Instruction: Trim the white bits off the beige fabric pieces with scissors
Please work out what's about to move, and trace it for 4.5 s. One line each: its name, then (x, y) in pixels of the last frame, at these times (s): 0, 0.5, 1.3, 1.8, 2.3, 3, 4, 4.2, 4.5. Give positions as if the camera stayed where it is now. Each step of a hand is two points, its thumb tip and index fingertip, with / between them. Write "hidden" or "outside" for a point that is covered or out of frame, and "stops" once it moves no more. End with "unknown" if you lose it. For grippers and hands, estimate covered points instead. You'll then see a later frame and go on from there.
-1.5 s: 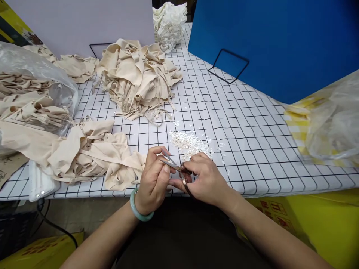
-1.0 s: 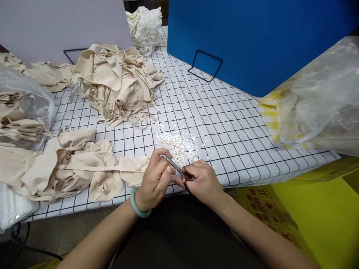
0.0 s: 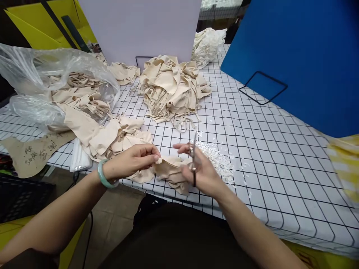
metal scissors: (194, 155) (173, 146) (190, 173) (189, 173) (204, 178) (179, 183) (159, 140) (187, 144) (179, 146)
beige fabric piece: (171, 171) (174, 178) (181, 172) (183, 172) (189, 173) (170, 170) (176, 80) stops
beige fabric piece: (139, 143) (139, 143) (139, 143) (139, 143) (139, 143) (139, 143) (143, 157) (161, 157) (163, 160)
left hand: (164, 156)/(158, 162) (173, 163)/(173, 175) (177, 164)/(183, 171) (178, 166)/(186, 173) (198, 168)/(204, 179) (166, 183)/(173, 176) (132, 144)/(137, 142) (134, 147)/(141, 143) (148, 148)/(153, 142)
right hand: (179, 170)/(176, 156) (160, 162)/(163, 158) (178, 182)/(197, 188) (177, 184)/(197, 190) (191, 181)/(211, 195) (183, 192)/(181, 186) (157, 149)/(160, 146) (177, 153)/(181, 151) (169, 157)/(175, 155)

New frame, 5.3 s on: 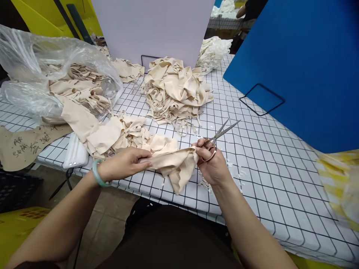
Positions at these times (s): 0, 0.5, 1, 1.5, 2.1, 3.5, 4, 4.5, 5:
metal scissors: (215, 138) (193, 145) (185, 153) (203, 181) (202, 183) (213, 160) (192, 149) (190, 153) (189, 171)
beige fabric piece: (178, 165) (172, 172) (172, 179) (195, 181) (198, 183) (186, 177) (177, 171) (181, 175) (178, 194)
left hand: (154, 164)/(147, 168) (169, 162)/(173, 161) (179, 153)/(184, 164) (195, 166)/(195, 180) (196, 169)/(199, 182) (193, 152)/(197, 164) (165, 175)/(163, 182) (173, 175)/(175, 184) (176, 164)/(182, 174)
right hand: (197, 147)/(202, 144) (177, 158)/(178, 154) (170, 165)/(169, 163) (191, 194)/(210, 198) (192, 194)/(212, 200) (196, 165)/(195, 162) (178, 157)/(181, 156) (177, 167)/(178, 166) (176, 180)/(181, 182)

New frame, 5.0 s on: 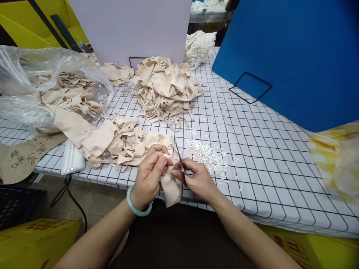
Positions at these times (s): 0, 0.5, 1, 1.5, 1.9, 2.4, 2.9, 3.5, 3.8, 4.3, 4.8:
metal scissors: (181, 164) (190, 179) (191, 180) (201, 178) (237, 170) (168, 167) (195, 31) (180, 146) (161, 155) (192, 165) (190, 157)
beige fabric piece: (171, 185) (174, 186) (175, 187) (156, 170) (171, 186) (168, 179) (171, 74) (163, 77) stops
beige fabric piece: (154, 143) (154, 143) (154, 143) (154, 143) (154, 143) (154, 143) (154, 143) (160, 153) (158, 146) (158, 160) (159, 162)
left hand: (166, 157)/(173, 166) (178, 167)/(185, 177) (180, 170)/(182, 180) (195, 168)/(200, 180) (188, 164)/(188, 176) (157, 181)/(167, 179) (160, 50)/(161, 46) (146, 152)/(145, 149) (151, 151)/(156, 151) (131, 145)/(140, 141) (153, 139)/(156, 139)
right hand: (169, 173)/(175, 175) (181, 195)/(201, 195) (180, 192)/(200, 195) (192, 187)/(213, 198) (220, 174)/(229, 176) (177, 170)/(175, 168) (183, 52)/(188, 48) (183, 152)/(182, 149) (161, 162)/(163, 157) (179, 177)/(187, 171) (173, 165)/(180, 158)

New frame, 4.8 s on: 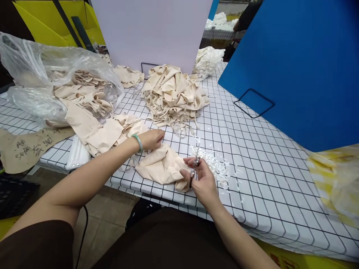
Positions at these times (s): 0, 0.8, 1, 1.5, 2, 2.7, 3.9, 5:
metal scissors: (196, 164) (196, 140) (186, 145) (180, 158) (198, 179) (199, 178) (224, 169) (185, 119)
beige fabric piece: (164, 166) (176, 158) (174, 163) (166, 167) (164, 163) (166, 163) (173, 181) (171, 154)
left hand: (159, 143)/(161, 143) (171, 159)/(171, 166) (178, 160)/(179, 171) (170, 150)/(174, 162) (188, 164)/(193, 176) (192, 168)/(195, 179) (144, 172)/(150, 171) (152, 154)/(164, 168)
right hand: (179, 170)/(185, 164) (180, 149)/(185, 145) (171, 155)/(175, 151) (166, 167)/(170, 164) (187, 187)/(202, 192) (189, 186)/(206, 195) (203, 176)/(211, 174) (173, 139)/(167, 130)

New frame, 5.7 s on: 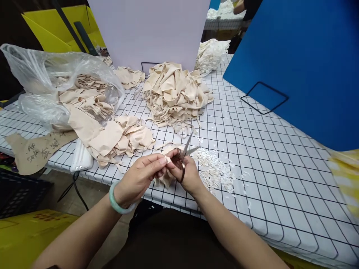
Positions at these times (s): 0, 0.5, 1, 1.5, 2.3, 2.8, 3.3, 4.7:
metal scissors: (183, 154) (187, 172) (198, 181) (198, 180) (213, 188) (186, 170) (200, 59) (199, 154)
beige fabric piece: (166, 167) (172, 162) (163, 167) (168, 164) (175, 164) (164, 168) (176, 74) hidden
beige fabric piece: hidden hidden (142, 136) (142, 136) (142, 136) (142, 136) (142, 136) (156, 153)
left hand: (170, 158)/(173, 169) (170, 161)/(178, 169) (186, 171)/(192, 177) (188, 172)/(195, 177) (208, 179)/(212, 188) (155, 176)/(154, 161) (166, 78)/(173, 73) (176, 182)/(174, 188)
right hand: (161, 164)/(166, 161) (172, 178)/(179, 176) (187, 193)/(206, 195) (185, 191)/(206, 195) (202, 189)/(221, 206) (181, 180)/(184, 168) (185, 76)/(188, 76) (183, 163)/(191, 162)

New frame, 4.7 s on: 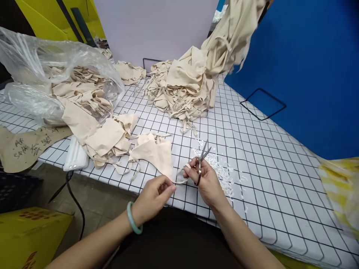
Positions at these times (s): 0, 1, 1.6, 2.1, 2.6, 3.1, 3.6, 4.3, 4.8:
metal scissors: (201, 158) (169, 151) (190, 196) (191, 184) (201, 185) (194, 188) (200, 192) (201, 191) (207, 194)
beige fabric piece: (156, 155) (152, 154) (167, 166) (167, 162) (163, 163) (164, 160) (169, 160) stops
left hand: (176, 186)/(174, 191) (160, 181)/(161, 188) (168, 179)/(170, 189) (167, 180)/(169, 191) (180, 176)/(186, 184) (187, 174)/(192, 185) (193, 181)/(196, 192) (195, 182)/(198, 195) (204, 184)/(205, 197)
right hand: (185, 166)/(192, 165) (170, 162)/(165, 154) (185, 195)/(186, 193) (172, 198)/(179, 188) (185, 196)/(189, 183) (178, 195)/(182, 188) (188, 204)/(203, 203) (189, 201)/(207, 209) (196, 200)/(215, 213)

